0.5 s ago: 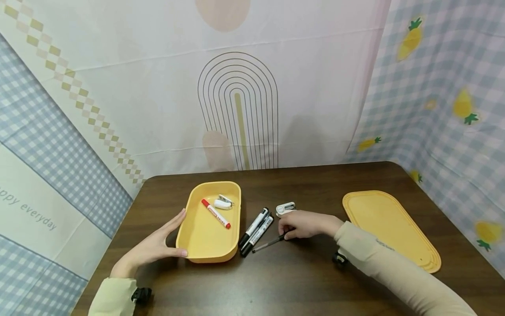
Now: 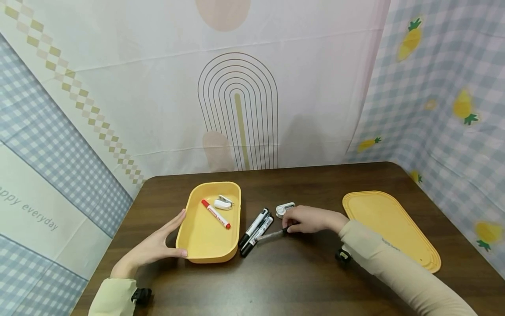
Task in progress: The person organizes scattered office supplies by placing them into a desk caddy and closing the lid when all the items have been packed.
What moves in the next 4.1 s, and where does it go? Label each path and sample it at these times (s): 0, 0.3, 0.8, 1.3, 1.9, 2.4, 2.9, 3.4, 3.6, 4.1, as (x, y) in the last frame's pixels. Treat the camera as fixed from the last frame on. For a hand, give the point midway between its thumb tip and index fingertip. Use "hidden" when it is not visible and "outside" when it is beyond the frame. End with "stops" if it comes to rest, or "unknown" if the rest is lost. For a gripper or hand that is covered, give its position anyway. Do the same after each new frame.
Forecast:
clear pen with black cap: (274, 234) (275, 222) (272, 200) (261, 189) (239, 181) (222, 179) (211, 194) (207, 210) (206, 217) (215, 235)
right hand: (289, 230) (290, 220) (287, 201) (275, 190) (254, 182) (239, 179) (228, 189) (223, 200) (221, 206) (227, 221)

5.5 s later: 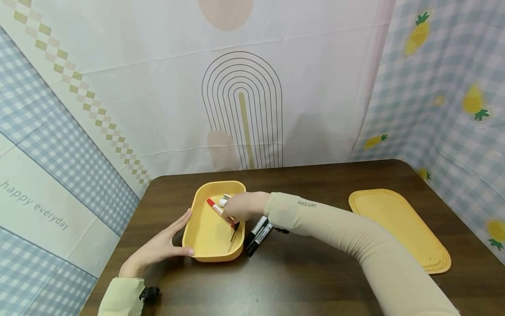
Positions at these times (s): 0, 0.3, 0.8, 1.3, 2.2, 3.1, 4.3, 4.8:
right hand: (236, 222) (234, 219) (235, 210) (244, 195) (260, 198) (265, 213) (262, 221) (261, 223)

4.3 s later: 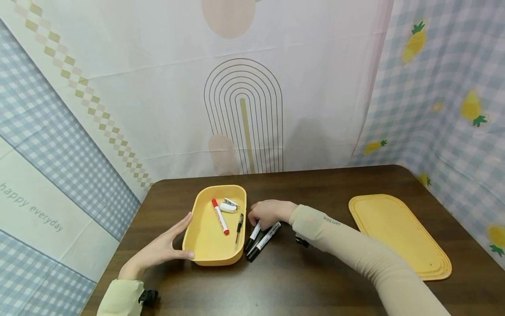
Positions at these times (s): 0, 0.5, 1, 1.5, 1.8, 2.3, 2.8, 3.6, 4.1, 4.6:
white marker with black cap: (256, 231) (256, 229) (258, 229) (259, 225) (258, 221) (258, 214) (256, 201) (242, 189) (231, 177) (227, 168)
right hand: (262, 225) (261, 227) (263, 226) (263, 223) (263, 221) (264, 212) (262, 200) (250, 189) (239, 178) (234, 171)

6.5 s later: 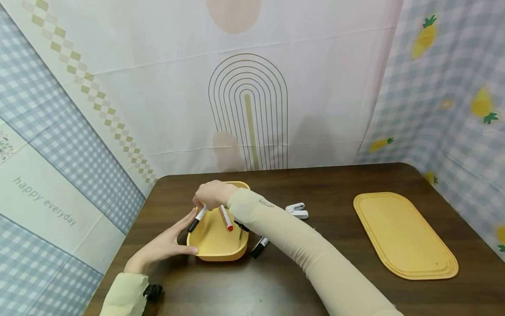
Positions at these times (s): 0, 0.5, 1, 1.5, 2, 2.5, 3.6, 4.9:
white marker with black cap: (200, 214) (207, 215) (211, 221) (209, 219) (222, 214) stops
white marker with black ends: (264, 241) (264, 241) (264, 241) (264, 241) (264, 241) (264, 241) (264, 241) (274, 239)
right hand: (209, 207) (215, 209) (216, 210) (217, 204) (227, 194) (231, 196) (265, 204) (279, 238)

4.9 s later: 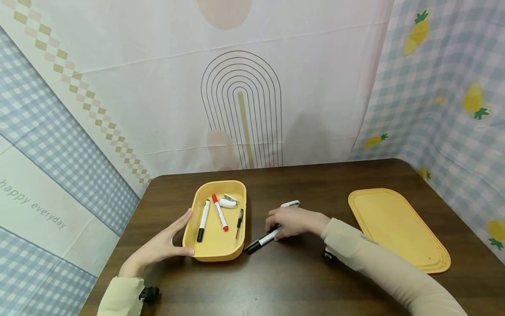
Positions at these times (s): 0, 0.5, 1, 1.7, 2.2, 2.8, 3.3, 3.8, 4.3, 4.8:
white marker with black ends: (267, 239) (287, 233) (306, 225) (312, 224) (312, 224) (311, 224) (311, 224) (311, 226) stops
clear pen with black cap: (264, 236) (282, 230) (300, 223) (306, 221) (306, 221) (306, 221) (304, 221) stops
yellow plastic box: (215, 221) (220, 221) (225, 220) (231, 222) stops
right hand: (274, 236) (294, 232) (311, 224) (317, 223) (317, 223) (316, 223) (316, 223) (315, 227) stops

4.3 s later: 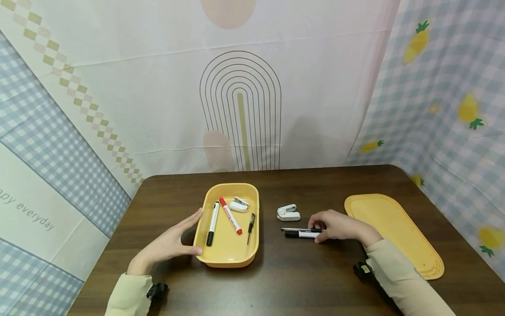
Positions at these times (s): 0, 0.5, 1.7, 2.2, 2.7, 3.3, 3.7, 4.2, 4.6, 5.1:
clear pen with black cap: (303, 230) (302, 230) (299, 212) (286, 204) (261, 196) (238, 201) (223, 213) (225, 224) (227, 239) (229, 240)
right hand: (314, 235) (312, 234) (310, 216) (296, 207) (273, 200) (243, 202) (237, 207) (235, 216) (238, 229) (240, 230)

